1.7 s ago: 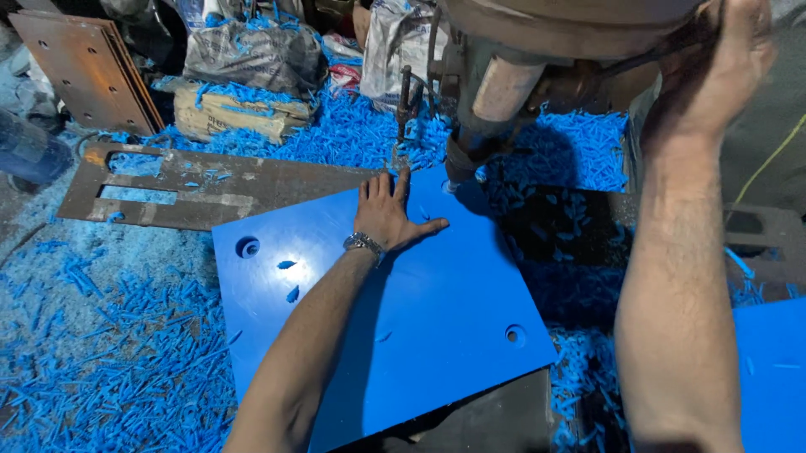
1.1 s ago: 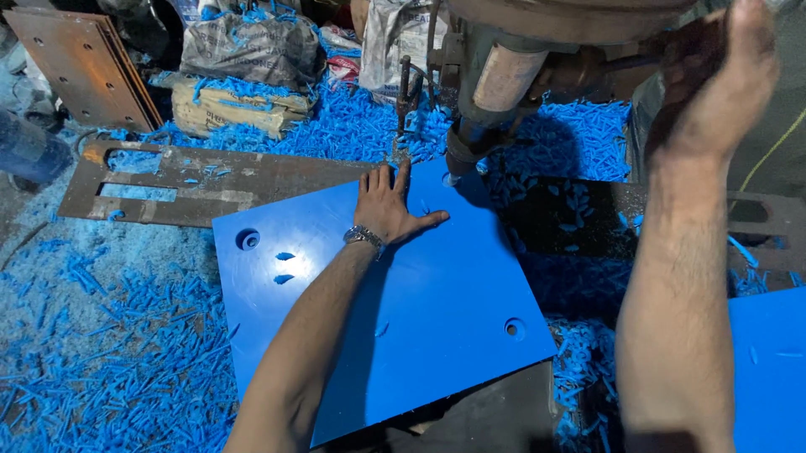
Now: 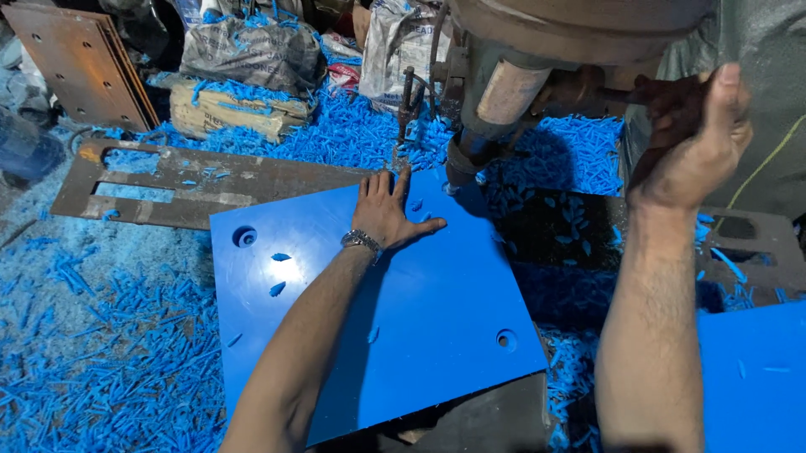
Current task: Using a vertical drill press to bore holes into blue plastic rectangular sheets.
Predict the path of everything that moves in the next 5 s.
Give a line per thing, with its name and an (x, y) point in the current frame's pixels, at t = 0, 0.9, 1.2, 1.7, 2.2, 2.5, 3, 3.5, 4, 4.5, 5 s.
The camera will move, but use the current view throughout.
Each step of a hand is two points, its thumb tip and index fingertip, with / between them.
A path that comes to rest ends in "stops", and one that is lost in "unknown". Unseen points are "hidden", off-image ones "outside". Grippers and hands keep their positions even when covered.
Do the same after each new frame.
drill press feed handle: (613, 96) (607, 97) (610, 105) (608, 107) (608, 105) (606, 108) (608, 107) (605, 106) (591, 123) (577, 143) (577, 143)
left hand: (442, 227)/(404, 163) (442, 224)/(404, 163) (443, 226)/(405, 162) (442, 227)/(406, 163) (443, 225)/(407, 158) (443, 227)/(407, 162) (443, 225)/(406, 161) (444, 223)/(408, 159) (443, 221)/(405, 157) (403, 163)/(369, 155) (230, 347)/(198, 323)
right hand: (735, 77)/(689, 98) (718, 101)/(676, 125) (713, 117)/(674, 138) (707, 123)/(663, 147) (704, 136)/(668, 150) (694, 137)/(651, 153) (692, 145)/(649, 165) (695, 146)/(655, 155) (591, 89)/(582, 84) (561, 302)/(557, 315) (504, 352)/(527, 330)

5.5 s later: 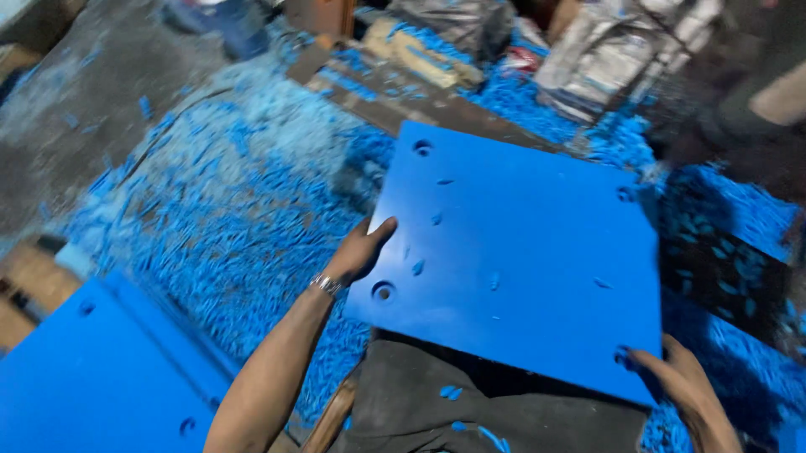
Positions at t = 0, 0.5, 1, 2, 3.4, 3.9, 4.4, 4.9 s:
blue plastic sheet with corner holes: (516, 252) (467, 307) (367, 330) (218, 420) hidden hidden hidden hidden
left hand: (391, 227)/(385, 224) (304, 330)/(323, 339) outside outside (519, 289)/(525, 273) (623, 376)/(626, 364) outside outside

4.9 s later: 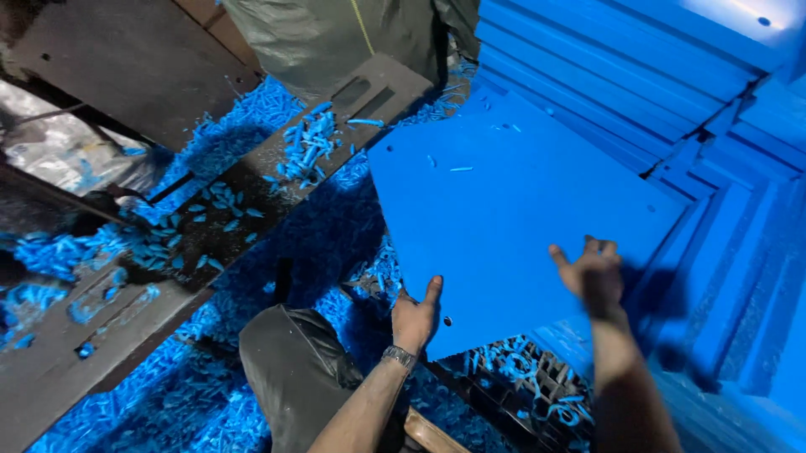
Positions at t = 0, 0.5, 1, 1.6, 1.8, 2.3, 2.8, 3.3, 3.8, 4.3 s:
blue plastic sheet with corner holes: (519, 226) (506, 230) (502, 243) (465, 309) (365, 328) outside outside outside outside outside
left hand: (438, 280)/(410, 287) (425, 288)/(406, 296) (414, 289)/(408, 298) outside/(326, 436) outside outside outside outside outside (69, 348)/outside
right hand: (551, 251)/(587, 237) (553, 237)/(566, 238) (554, 205)/(574, 226) (594, 280)/(612, 281) (501, 282)/(518, 268) (235, 417)/(261, 375) (212, 366)/(269, 339) (273, 431)/(269, 381) (352, 421)/(321, 384) (354, 385)/(319, 384)

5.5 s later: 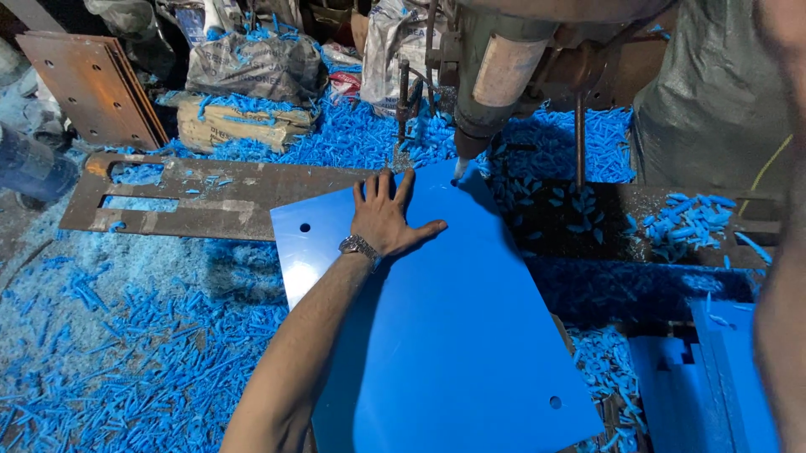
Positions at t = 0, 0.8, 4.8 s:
drill press feed handle: (581, 113) (573, 129) hidden
left hand: (443, 229)/(408, 167) (442, 227)/(408, 167) (441, 225)/(390, 166)
right hand: (712, 137)/(727, 113) (553, 208)/(565, 207) unknown

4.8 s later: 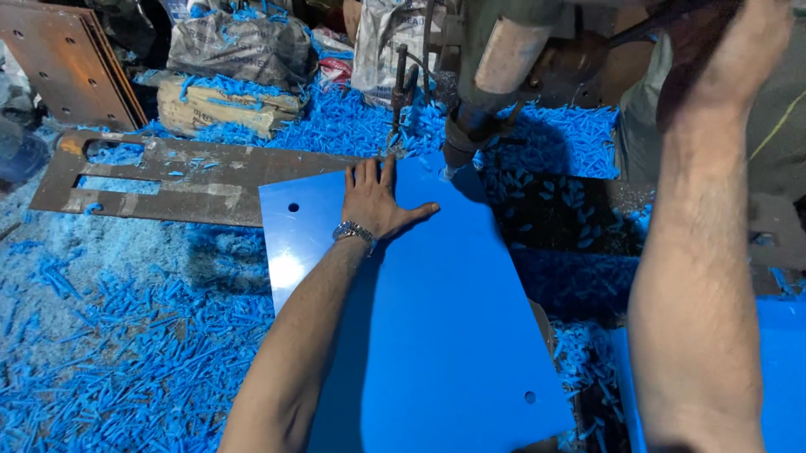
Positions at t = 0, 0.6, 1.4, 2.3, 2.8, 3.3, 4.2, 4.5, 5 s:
drill press feed handle: hidden (632, 44) (640, 54) (635, 58) (641, 65) (623, 78) (622, 69) (620, 82) (627, 76)

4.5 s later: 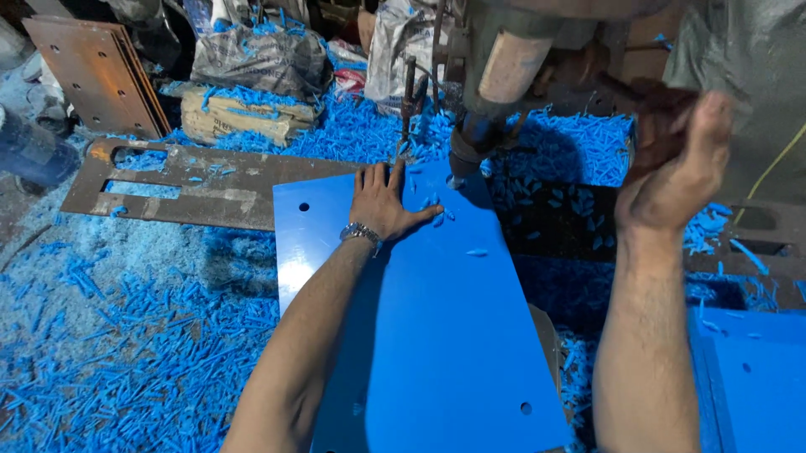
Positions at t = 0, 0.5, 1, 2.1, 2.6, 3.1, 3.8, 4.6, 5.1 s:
blue plastic sheet with corner holes: (407, 315) (407, 308) (407, 311) (401, 312) (404, 318) (400, 337) (339, 346) (339, 347) (387, 319)
drill press feed handle: (617, 87) (624, 81) (621, 85) (592, 84) (576, 124) stops
left hand: (439, 213)/(396, 156) (442, 212)/(399, 154) (440, 213)/(398, 156) (438, 214)/(395, 158) (442, 219)/(403, 162) (624, 399)/(617, 338) (207, 445)/(175, 399) (188, 323)/(186, 316) (241, 281)/(237, 275)
right hand: (721, 100)/(687, 112) (716, 101)/(692, 111) (708, 112)/(677, 125) (636, 9)/outside (609, 203)/(600, 223) (649, 343)/(622, 346) outside (491, 429)/(490, 387) (526, 382)/(531, 340)

